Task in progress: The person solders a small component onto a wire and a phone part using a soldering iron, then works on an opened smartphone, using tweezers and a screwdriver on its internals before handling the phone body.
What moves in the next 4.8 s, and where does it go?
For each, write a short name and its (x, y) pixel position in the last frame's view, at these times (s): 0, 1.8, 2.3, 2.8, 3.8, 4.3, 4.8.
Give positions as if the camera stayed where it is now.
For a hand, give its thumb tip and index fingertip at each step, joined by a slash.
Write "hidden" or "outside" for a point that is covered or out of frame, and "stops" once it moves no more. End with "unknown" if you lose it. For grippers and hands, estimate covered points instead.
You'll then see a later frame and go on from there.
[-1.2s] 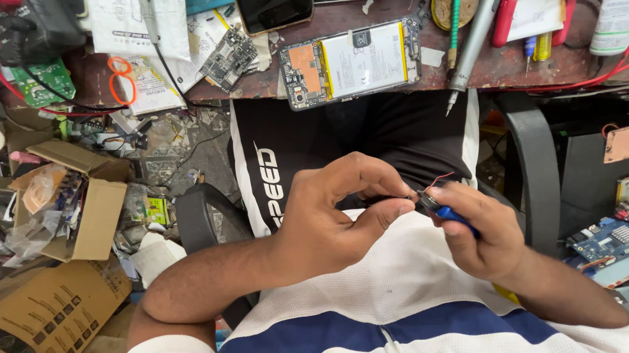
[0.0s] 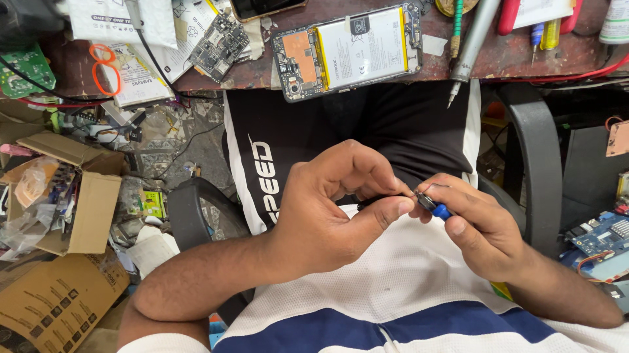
grey soldering iron: hidden hidden hidden hidden (615, 115) (584, 111) (575, 112)
small component with thin wires: (403, 195) (387, 121) (373, 98) (369, 114) (555, 77) (508, 81) (505, 79)
blue-handled wire cutters: (435, 207) outside stops
left hand: (404, 204)/(390, 187) (383, 131)/(385, 117) (372, 105)/(370, 99) (365, 127)/(368, 116) (552, 91)/(546, 86) (512, 89)/(505, 84) (508, 87)/(504, 81)
right hand: (453, 224)/(424, 191) outside unknown

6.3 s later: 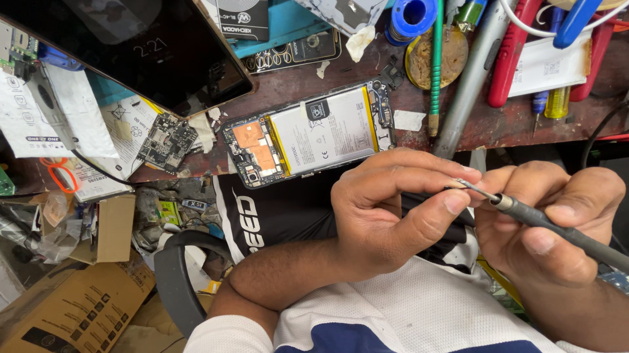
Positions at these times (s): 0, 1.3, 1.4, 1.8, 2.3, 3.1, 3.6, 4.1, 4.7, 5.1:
grey soldering iron: (552, 227) (548, 220) (548, 221) (547, 222) (550, 222) (563, 216) (626, 209) (592, 228) outside (589, 242)
small component with thin wires: (455, 189) (455, 187) (455, 188) (455, 190) (456, 190) (463, 193) (482, 215) (492, 227) (493, 236) (486, 234)
left hand: (453, 201)/(453, 196) (456, 201)/(456, 194) (457, 201)/(456, 195) (459, 202)/(458, 196) (461, 203)/(459, 196) (463, 205)/(462, 196) (483, 225)/(477, 212) (489, 231)/(491, 220) (485, 240)/(487, 232) (483, 237)/(482, 229)
right hand: (533, 239)/(560, 213) (526, 234)/(560, 216) (526, 234)/(561, 217) (526, 234)/(563, 212) (530, 236)/(564, 215) (548, 228)/(578, 213) (515, 210)/(597, 195) (488, 235)/(567, 229) (508, 227)/(587, 234) (484, 243)/(557, 260)

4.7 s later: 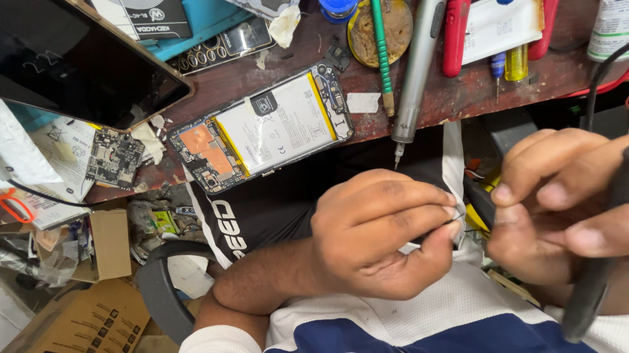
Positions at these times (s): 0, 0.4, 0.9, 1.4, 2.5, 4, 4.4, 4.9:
grey soldering iron: (607, 230) (556, 211) (550, 232) (591, 292) (560, 212) (522, 213) stops
small component with thin wires: (456, 217) (452, 214) (454, 226) (434, 213) (452, 217) (414, 187) (414, 177) (415, 173)
left hand: (450, 221)/(449, 213) (448, 217)/(445, 210) (453, 228)/(448, 220) (426, 220)/(429, 209) (443, 223)/(448, 211) (410, 199)/(419, 189) (407, 192)/(417, 181) (405, 186)/(415, 181)
right hand: (481, 201)/(556, 203) (455, 222)/(522, 235) (456, 240)/(510, 262) (517, 211)/(570, 226) (452, 226)/(540, 233) (506, 218)/(529, 195) (490, 211)/(515, 194) (488, 212)/(509, 196)

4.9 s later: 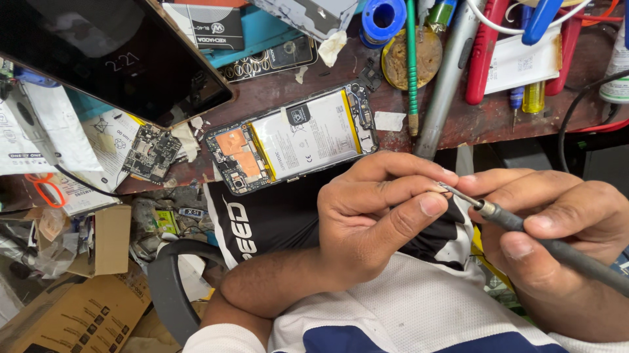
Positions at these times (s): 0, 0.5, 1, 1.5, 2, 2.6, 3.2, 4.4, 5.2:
grey soldering iron: (543, 238) (542, 238) (539, 234) (541, 231) (543, 232) (539, 233) (540, 232) (541, 231) (574, 221)
small component with thin wires: (442, 192) (441, 189) (440, 186) (442, 186) (443, 186) (440, 190) (440, 191) hidden (464, 215)
right hand: (511, 235)/(534, 220) (510, 230)/(533, 218) (507, 228)/(532, 213) (510, 224)/(533, 211) (512, 224)/(535, 210) (505, 224)/(528, 210) (511, 225)/(534, 210) (510, 225)/(533, 211) (469, 211)/(552, 216)

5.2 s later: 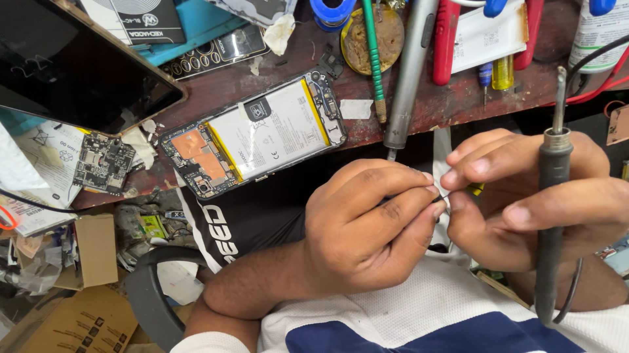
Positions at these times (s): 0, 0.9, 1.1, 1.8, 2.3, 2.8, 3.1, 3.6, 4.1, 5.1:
grey soldering iron: (552, 196) (550, 221) (571, 228) (576, 219) (520, 148) (516, 144) (514, 139) (530, 143) (533, 146) (537, 151)
small component with thin wires: (439, 199) (448, 220) (449, 223) (432, 210) (305, 129) hidden hidden hidden hidden hidden
green pen-shaped brush: (374, 54) (374, 54) (374, 54) (374, 54) (374, 54) (374, 54) (390, 40) (390, 36) (370, 26) (373, 47)
left hand: (439, 202)/(433, 192) (438, 221)/(439, 212) (440, 224)/(440, 215) (423, 221)/(425, 212) (315, 136)/(304, 116) (355, 77)/(345, 78) (383, 76)/(374, 73) (389, 90)/(382, 85) (384, 73)/(372, 76) (382, 72)/(380, 66)
right hand: (448, 193)/(530, 193) (451, 219)/(522, 235) (459, 210)/(528, 215) (489, 207)/(543, 214) (481, 139)/(504, 122) (464, 111)/(477, 100) (465, 112)/(478, 96) (483, 105)/(495, 85) (488, 103)/(493, 91) (486, 108)/(488, 90)

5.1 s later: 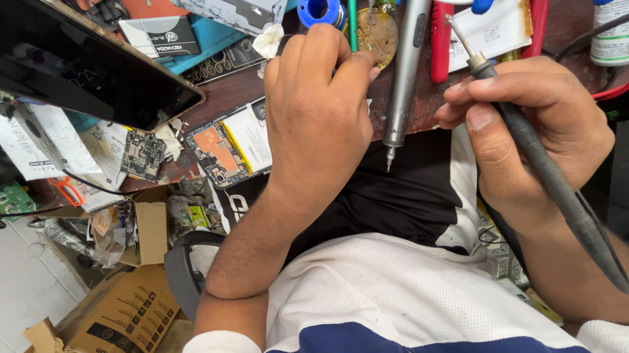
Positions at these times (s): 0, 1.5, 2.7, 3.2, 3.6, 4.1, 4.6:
grey soldering iron: (533, 149) (577, 146) (566, 148) (565, 143) (561, 146) (559, 148) (598, 93)
small component with thin wires: hidden (427, 150) (434, 150) (432, 153) (432, 153) (431, 153) (439, 159)
left hand: (373, 69)/(369, 64) (425, 165)/(423, 154) (433, 165)/(428, 155) (433, 170)/(426, 157) (431, 171)/(428, 157) (429, 170)/(427, 158) (439, 176)/(432, 163)
right hand: (478, 103)/(480, 84) (627, 155)/(528, 155) (622, 157)/(543, 154) (625, 150)/(549, 148) (624, 150)/(544, 150) (619, 147)/(540, 151) (569, 156)/(573, 146)

